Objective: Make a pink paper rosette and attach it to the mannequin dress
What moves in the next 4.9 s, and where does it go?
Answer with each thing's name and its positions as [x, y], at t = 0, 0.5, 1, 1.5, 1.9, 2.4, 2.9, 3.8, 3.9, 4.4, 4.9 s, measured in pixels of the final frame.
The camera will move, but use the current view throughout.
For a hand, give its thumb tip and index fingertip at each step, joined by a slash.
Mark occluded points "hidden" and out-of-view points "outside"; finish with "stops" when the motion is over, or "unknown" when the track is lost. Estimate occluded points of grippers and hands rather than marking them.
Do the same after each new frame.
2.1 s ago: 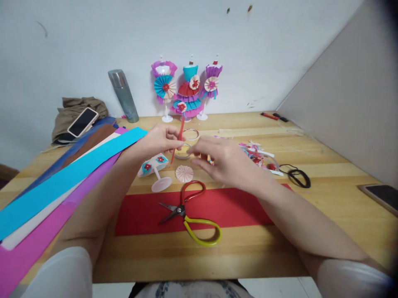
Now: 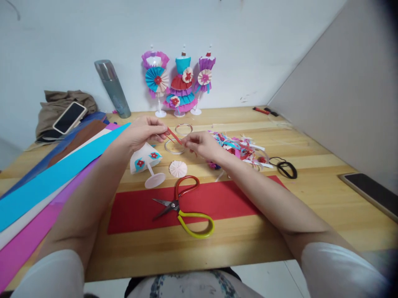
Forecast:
scissors with red and yellow handles: [179, 208] [179, 208] [179, 208] [179, 208] [179, 208] [179, 208] [179, 208] [207, 163] [207, 129] [218, 116] [213, 135]
narrow red paper strip: [172, 134] [175, 131] [171, 127] [176, 128] [181, 131] [180, 141] [182, 131] [157, 106] [159, 105] [159, 115] [159, 126]
left hand: [171, 129]/[168, 132] [171, 126]/[170, 129] [166, 122]/[166, 125] [171, 124]/[169, 126] [180, 129]/[178, 132] [182, 136]/[182, 131] [180, 134]/[175, 139] [161, 111]/[156, 115] [161, 111]/[157, 115] [156, 117]/[150, 120] [161, 126]/[153, 130]
right hand: [186, 145]/[179, 145] [178, 144]/[183, 150] [179, 142]/[180, 148] [192, 131]/[194, 139] [183, 134]/[185, 136] [187, 144]/[193, 147] [201, 123]/[212, 134] [200, 159]/[200, 153] [204, 135]/[203, 131] [215, 131]/[203, 113] [211, 150]/[200, 148]

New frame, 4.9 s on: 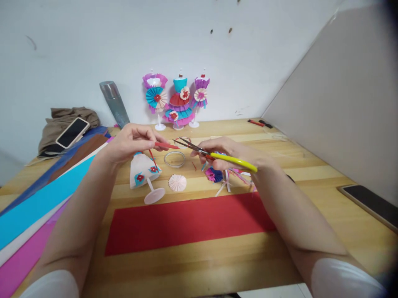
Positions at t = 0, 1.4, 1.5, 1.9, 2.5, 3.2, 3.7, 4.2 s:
narrow red paper strip: [160, 145] [166, 145] [165, 145] stops
left hand: [162, 145]/[154, 148] [166, 146]/[160, 149] [166, 147]/[160, 150] [166, 148]/[160, 151] [166, 149]/[161, 152] stops

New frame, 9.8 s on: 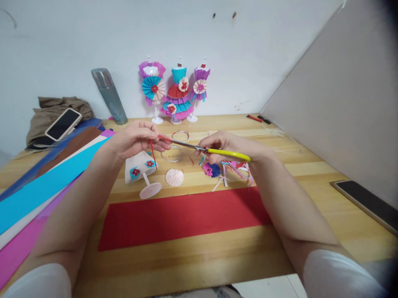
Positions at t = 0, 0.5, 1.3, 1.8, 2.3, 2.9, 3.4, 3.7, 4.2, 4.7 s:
scissors with red and yellow handles: [208, 151] [208, 153] [184, 210] stops
narrow red paper strip: [162, 137] [161, 140] [164, 137] [178, 153] [184, 154] [172, 190] [158, 201] stops
thin white tape roll: [172, 154] [172, 154] [172, 154] [172, 154] [172, 154] [172, 154] [172, 154] [173, 155] [175, 137] [181, 141]
left hand: [161, 139]/[155, 139] [162, 140]/[156, 140] [168, 140]/[162, 143] [183, 152]/[176, 156] [186, 149]/[189, 145] [155, 127]/[158, 129] [159, 134]/[160, 136] [162, 143]/[163, 144] [159, 128]/[165, 123] [176, 138]/[186, 119]
right hand: [201, 164]/[197, 161] [202, 166]/[197, 162] [196, 221]/[186, 209] [177, 153]/[174, 142] [184, 147]/[182, 151] [173, 189]/[164, 192] [181, 166]/[175, 168] [182, 161]/[173, 162] [184, 151]/[185, 146] [185, 148]/[183, 142]

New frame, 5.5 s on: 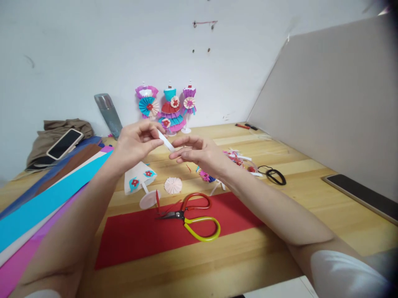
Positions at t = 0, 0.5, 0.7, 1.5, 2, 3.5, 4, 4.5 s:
scissors with red and yellow handles: [186, 216] [186, 216] [186, 216] [186, 216] [186, 216] [186, 218] [187, 215] [191, 207]
thin white tape roll: [166, 142] [177, 137] [181, 135] [188, 134] [184, 137] [163, 135] [163, 135] [170, 140]
left hand: [167, 140]/[160, 140] [170, 141]/[167, 139] [173, 142]/[175, 131] [178, 146]/[183, 144] [167, 138]/[169, 145] [157, 132]/[155, 138] [160, 134]/[154, 138] [164, 136]/[160, 142]
right hand: [179, 156]/[174, 146] [189, 139]/[187, 148] [188, 139]/[184, 145] [187, 138]/[188, 144] [184, 141]/[185, 148] [200, 226]/[187, 211] [200, 212]/[176, 206] [208, 210]/[181, 204]

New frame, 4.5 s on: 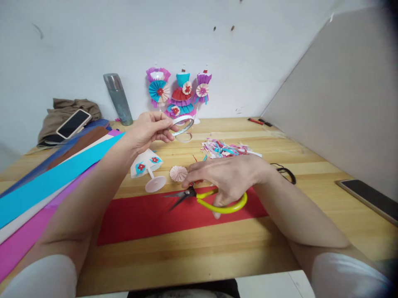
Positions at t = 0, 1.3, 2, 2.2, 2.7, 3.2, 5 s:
scissors with red and yellow handles: [197, 195] [206, 134] [201, 133] [201, 132] [197, 135] [192, 140] [191, 212]
thin white tape roll: [182, 125] [182, 122] [183, 122] [184, 121] [180, 118] [182, 120] [177, 157]
left hand: [175, 121]/[170, 127] [176, 120]/[174, 125] [180, 120]/[174, 125] [180, 119]/[172, 124] [178, 119]/[170, 124] [179, 123]/[175, 129] [178, 147]/[177, 149]
right hand: [214, 199]/[187, 191] [207, 118]/[196, 145] [206, 117]/[188, 140] [208, 113]/[186, 136] [199, 118]/[187, 138] [186, 126]/[183, 144] [199, 221]/[187, 208]

